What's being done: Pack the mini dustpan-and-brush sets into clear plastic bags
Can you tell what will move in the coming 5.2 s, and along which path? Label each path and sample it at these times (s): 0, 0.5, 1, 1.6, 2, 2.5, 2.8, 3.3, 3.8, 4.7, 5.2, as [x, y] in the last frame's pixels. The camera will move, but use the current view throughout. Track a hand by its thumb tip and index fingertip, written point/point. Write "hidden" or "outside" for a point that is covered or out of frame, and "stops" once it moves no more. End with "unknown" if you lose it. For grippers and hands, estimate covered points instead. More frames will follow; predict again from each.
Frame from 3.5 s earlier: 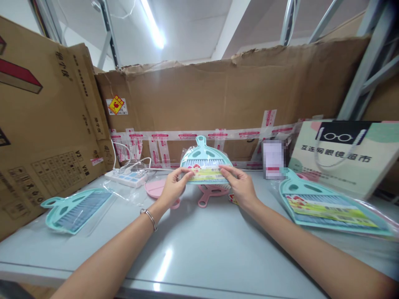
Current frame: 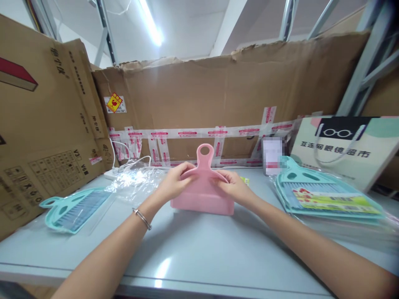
pink dustpan: [203, 191] [183, 162] [176, 155] [191, 172] [196, 177] [194, 175] [190, 173] [188, 173] [202, 179] [215, 206] [211, 207]
pink brush with white bristles: [211, 186] [210, 186] [204, 181] [249, 171] [257, 181] [268, 192] [253, 183] [238, 170] [213, 194] [212, 201] [209, 202]
left hand: [199, 176]/[198, 173] [171, 156]/[169, 158] [163, 153]/[162, 159] [180, 162]/[180, 164] [185, 166]/[184, 167] [184, 164]/[182, 165] [181, 164]/[178, 166] [177, 166]/[176, 167] [199, 177]/[200, 162] [206, 175]/[210, 180] [208, 173]/[204, 185]
right hand: [210, 178]/[208, 181] [218, 187]/[210, 186] [204, 181]/[206, 182] [258, 120]/[252, 131] [302, 119]/[260, 145] [305, 127]/[274, 152] [256, 146]/[251, 151] [259, 148]/[254, 134] [213, 164]/[213, 162] [210, 172]/[206, 175] [208, 172]/[203, 176]

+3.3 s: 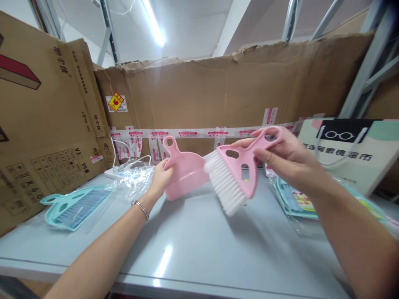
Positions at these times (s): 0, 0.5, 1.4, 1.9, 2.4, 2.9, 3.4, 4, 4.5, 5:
pink dustpan: [186, 173] [200, 179] [212, 206] [208, 206] [208, 208] [208, 209] [208, 208] [208, 210] [207, 209] [205, 197]
pink brush with white bristles: [236, 170] [209, 193] [210, 201] [207, 201] [206, 202] [206, 203] [207, 202] [206, 204] [206, 202] [205, 193]
left hand: [176, 166]/[175, 167] [198, 177]/[199, 162] [205, 175]/[209, 180] [206, 173]/[203, 185] [207, 174]/[199, 188] [204, 178]/[206, 178] [205, 176]/[204, 187] [203, 177]/[205, 185] [201, 176]/[203, 186] [198, 171]/[200, 179]
right hand: [257, 149]/[253, 135] [212, 164]/[212, 162] [209, 172]/[205, 175] [207, 172]/[201, 177] [205, 172]/[202, 178] [204, 174]/[205, 183] [203, 173]/[206, 182] [201, 173]/[209, 183] [205, 173]/[205, 183] [227, 156]/[223, 157]

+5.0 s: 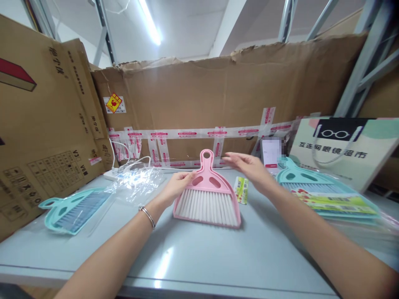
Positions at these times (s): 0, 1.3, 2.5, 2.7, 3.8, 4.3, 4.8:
pink dustpan: [207, 198] [200, 188] [199, 182] [195, 172] [199, 190] stops
pink brush with white bristles: [207, 194] [200, 185] [197, 176] [192, 167] [194, 184] stops
colorful paper label: [241, 190] [238, 193] [202, 188] [201, 173] [203, 189] stops
clear plastic bag: [136, 184] [136, 184] [136, 184] [136, 184] [142, 181] [140, 180] [141, 174]
left hand: [199, 172]/[201, 180] [190, 168]/[191, 178] [200, 181]/[196, 171] [197, 173]/[191, 164] [139, 192]/[136, 186] [144, 189]/[140, 186] [142, 178]/[142, 177]
right hand: [228, 156]/[223, 157] [241, 183]/[240, 180] [214, 173]/[219, 171] [215, 169]/[221, 164] [206, 186]/[204, 182] stops

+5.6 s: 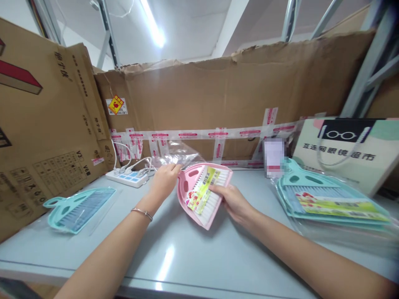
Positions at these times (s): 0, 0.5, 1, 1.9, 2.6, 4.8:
pink dustpan: [202, 192] [205, 188] [212, 177] [203, 176] [202, 169] [194, 168]
pink brush with white bristles: [197, 185] [202, 180] [209, 171] [201, 171] [201, 165] [192, 165]
colorful paper label: [204, 190] [207, 189] [216, 178] [204, 176] [202, 169] [202, 169]
clear plastic bag: [178, 158] [198, 164] [208, 170] [202, 173] [201, 172] [198, 168]
left hand: [175, 171]/[179, 172] [195, 178]/[198, 178] [205, 184]/[208, 177] [195, 176]/[193, 174] [189, 169]/[191, 175] [192, 173]/[188, 172]
right hand: [209, 186]/[207, 181] [210, 186]/[210, 181] [216, 181]/[218, 175] unknown

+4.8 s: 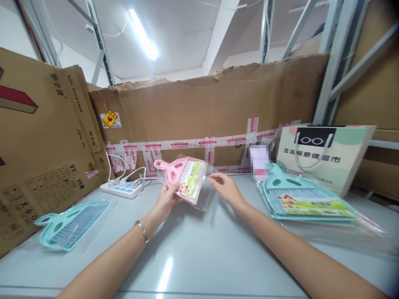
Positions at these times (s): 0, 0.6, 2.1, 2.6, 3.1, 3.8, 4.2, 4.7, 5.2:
pink dustpan: [184, 178] [216, 171] [165, 182] [175, 185] stops
pink brush with white bristles: [181, 175] [214, 172] [202, 175] [206, 191] stops
colorful paper label: [190, 179] [222, 176] hidden [226, 179] [226, 179] [226, 179] [226, 179] [226, 179] hidden
clear plastic bag: [186, 179] [135, 182] stops
teal dustpan: [300, 198] [300, 198] [300, 198] [300, 198] [263, 190] [207, 179] [190, 183] [191, 180] [210, 182]
teal brush with blue bristles: [295, 191] [295, 191] [295, 191] [295, 191] [259, 184] [204, 173] [188, 181] [189, 178] [207, 178]
colorful paper label: [313, 207] [313, 207] [313, 207] [313, 207] [274, 198] [210, 184] [200, 188] [227, 179] [227, 179]
clear plastic bag: [305, 202] [305, 202] [305, 202] [305, 202] [268, 196] [211, 186] [192, 186] [191, 184] [133, 171]
left hand: [182, 183]/[178, 182] [123, 176]/[114, 173] [160, 186]/[155, 183] [161, 205]/[173, 198] [169, 195]/[176, 187] [194, 168]/[193, 166] [176, 177]/[172, 184] [179, 179]/[175, 189] [148, 172]/[137, 160]
right hand: [209, 180]/[210, 178] [227, 176]/[231, 176] [202, 180]/[202, 183] [233, 182]/[224, 181] unknown

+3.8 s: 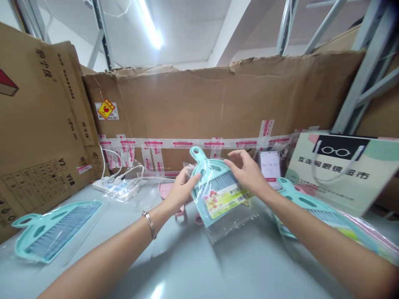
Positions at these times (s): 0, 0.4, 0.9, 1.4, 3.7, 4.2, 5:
teal dustpan: [217, 188] [196, 190] [197, 187] [219, 190] [174, 185] [174, 184] [177, 184]
teal brush with blue bristles: [215, 182] [194, 188] [196, 186] [217, 187] hidden [215, 186] [215, 194]
colorful paper label: [226, 199] [211, 200] [245, 192] stops
clear plastic bag: [221, 198] [198, 194] [197, 191] [131, 171] [133, 188] stops
bagged teal dustpan-and-brush set: [321, 218] [321, 218] [321, 218] [321, 218] [321, 218] [321, 218] [286, 197]
left hand: [202, 174]/[200, 171] [180, 183]/[174, 190] [184, 186]/[178, 196] [148, 174]/[136, 158] [174, 212]/[175, 207] [174, 211]/[179, 201] [184, 196]/[189, 187]
right hand: [229, 160]/[233, 159] [213, 193]/[219, 194] [212, 192]/[213, 196] [230, 185]/[238, 187] unknown

